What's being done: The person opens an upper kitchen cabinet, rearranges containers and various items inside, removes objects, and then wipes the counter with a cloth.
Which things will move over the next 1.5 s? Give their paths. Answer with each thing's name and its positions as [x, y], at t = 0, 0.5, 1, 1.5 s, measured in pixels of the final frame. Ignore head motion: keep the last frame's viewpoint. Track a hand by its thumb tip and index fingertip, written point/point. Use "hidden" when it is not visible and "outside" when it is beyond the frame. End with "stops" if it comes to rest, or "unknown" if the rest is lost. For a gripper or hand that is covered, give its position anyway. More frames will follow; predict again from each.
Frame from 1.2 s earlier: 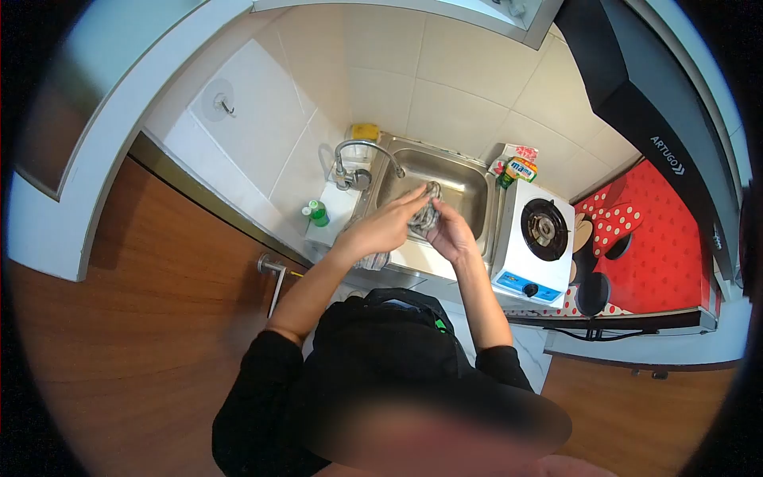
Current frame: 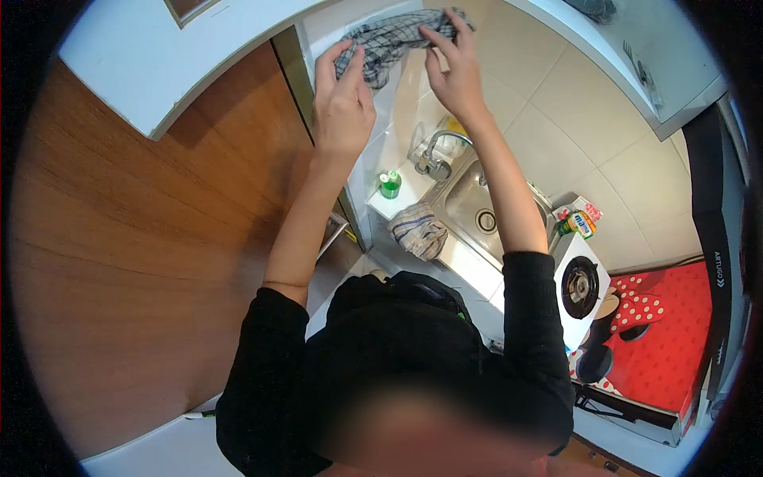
black and white checkered cloth: [389, 41] [380, 89] stops
gray striped cloth: [418, 230] [418, 230] [412, 219] [412, 181]
left hand: [355, 75]/[365, 48] [377, 162]/[384, 137] [396, 222]/[403, 218] [383, 241]/[387, 237]
right hand: [433, 46]/[429, 29] [432, 142]/[426, 139] [423, 232]/[419, 213] [416, 193]/[407, 181]

